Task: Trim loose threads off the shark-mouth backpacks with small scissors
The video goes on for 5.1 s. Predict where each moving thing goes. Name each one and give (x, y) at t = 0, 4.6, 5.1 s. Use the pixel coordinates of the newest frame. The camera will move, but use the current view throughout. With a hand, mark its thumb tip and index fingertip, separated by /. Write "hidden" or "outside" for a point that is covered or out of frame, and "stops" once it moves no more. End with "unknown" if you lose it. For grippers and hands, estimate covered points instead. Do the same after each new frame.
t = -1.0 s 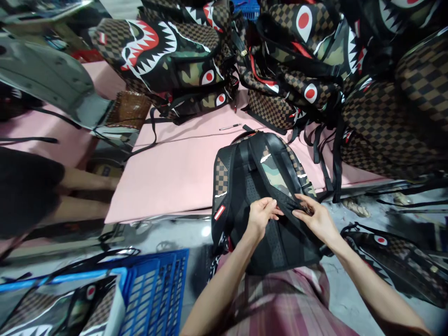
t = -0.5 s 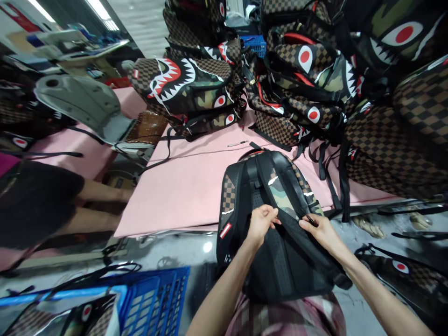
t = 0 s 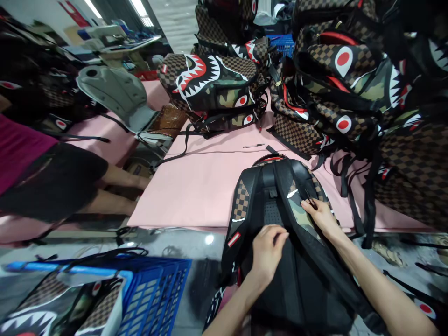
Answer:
checkered camo shark-mouth backpack: (287, 243) (142, 216) (140, 82)
small black thread scissors: (311, 202) (262, 191) (227, 69)
right hand: (302, 203)/(307, 211) (248, 185)/(259, 199) (218, 62)/(231, 80)

